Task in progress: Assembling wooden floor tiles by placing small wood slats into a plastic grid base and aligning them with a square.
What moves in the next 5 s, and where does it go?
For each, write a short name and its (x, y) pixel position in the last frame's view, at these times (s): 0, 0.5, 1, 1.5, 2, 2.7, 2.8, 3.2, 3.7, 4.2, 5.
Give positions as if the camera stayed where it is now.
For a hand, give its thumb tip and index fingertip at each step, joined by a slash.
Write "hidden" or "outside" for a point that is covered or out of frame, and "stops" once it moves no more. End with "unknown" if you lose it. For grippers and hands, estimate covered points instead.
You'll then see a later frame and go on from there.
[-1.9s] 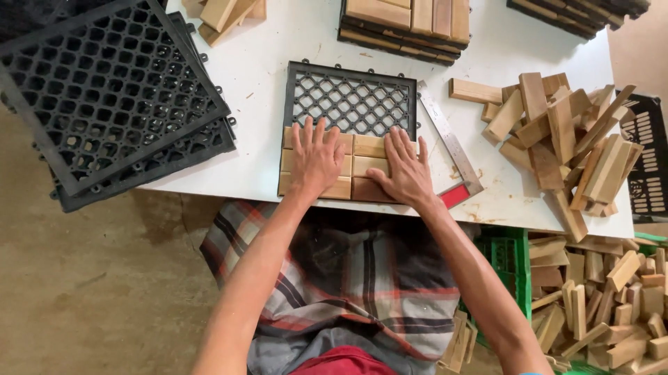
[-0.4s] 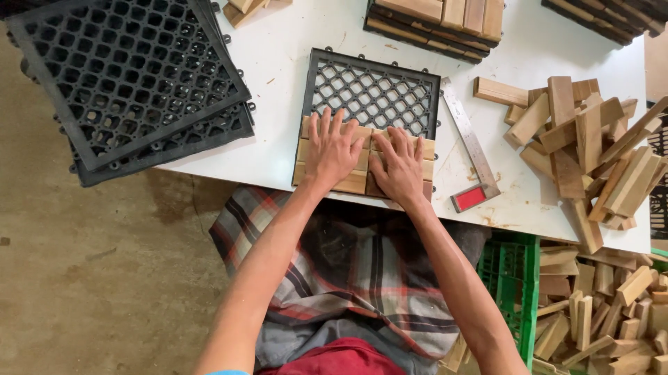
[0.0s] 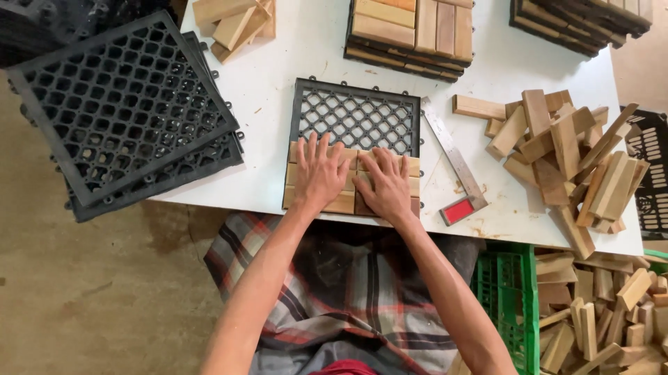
light wood slat: (565, 148) (565, 148) (549, 155) (486, 181) (456, 187) (383, 170) (367, 159) (317, 139) stops
left hand: (348, 161)/(340, 148) (348, 164)/(340, 150) (348, 164)/(341, 149) (349, 163)/(341, 147) (340, 163)/(337, 146) (315, 148)/(308, 142) (305, 147)/(301, 143) (279, 147)/(278, 129) (283, 149)/(285, 130) (331, 152)/(322, 130) (353, 168)/(336, 137)
right hand: (354, 179)/(360, 157) (417, 166)/(422, 151) (520, 165)/(537, 140) (503, 174)/(487, 168) (482, 174)/(457, 171) (383, 157)/(381, 149) (364, 149)/(364, 140) (312, 138)/(308, 127) (351, 138)/(352, 122) (375, 158)/(375, 136) (438, 127)/(450, 109)

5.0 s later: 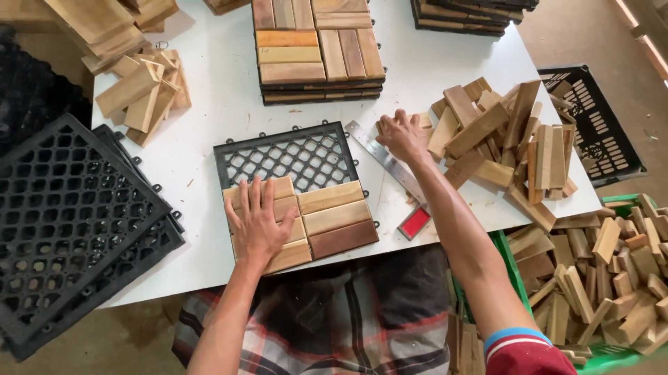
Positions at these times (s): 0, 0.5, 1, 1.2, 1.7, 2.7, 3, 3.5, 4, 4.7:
pale wood slat: (405, 124) (392, 158) (331, 213) (321, 218) (320, 215) (315, 180) (323, 191) stops
tan-brown wood slat: (477, 130) (477, 130) (477, 130) (477, 130) (477, 130) (477, 130) (477, 130) (480, 126) (407, 170) (329, 211)
left hand: (296, 210)/(272, 184) (296, 208)/(271, 182) (288, 208)/(275, 188) (281, 207)/(276, 190) (279, 206)/(274, 189) (284, 208)/(276, 190) stops
right hand: (375, 141)/(382, 121) (438, 145)/(406, 135) (305, 212)/(309, 196) (316, 206)/(307, 191) (338, 228)/(341, 200) (297, 195)/(292, 173) (347, 185)/(342, 164) (439, 137)/(489, 123) (427, 188)/(414, 171) (338, 205)/(339, 201)

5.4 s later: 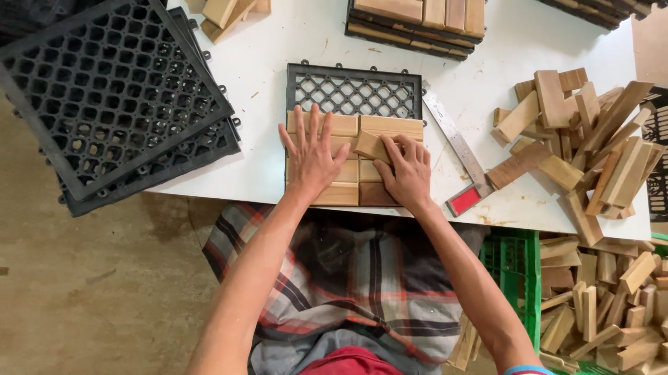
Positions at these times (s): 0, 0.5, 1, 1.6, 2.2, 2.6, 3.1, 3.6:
black plastic grid base with wood slats: (356, 134) (355, 143) (355, 147) (362, 155) stops
tan-brown wood slat: (388, 150) (394, 156) (388, 119) (400, 130) stops
reddish-brown wood slat: (518, 165) (518, 165) (518, 165) (518, 165) (518, 165) (524, 166) (528, 160) (406, 127)
left hand: (346, 146)/(331, 117) (340, 154)/(325, 121) (358, 130)/(351, 109) (367, 134)/(356, 117) (373, 141)/(356, 116) (369, 137)/(356, 118) (367, 137)/(355, 119) (337, 123)/(342, 108)
right hand: (375, 162)/(383, 136) (383, 165)/(391, 143) (382, 118)/(378, 104) (398, 127)/(400, 117) (393, 156)/(395, 131) (501, 162)/(558, 159) (539, 170)/(511, 151) (421, 129)/(410, 127)

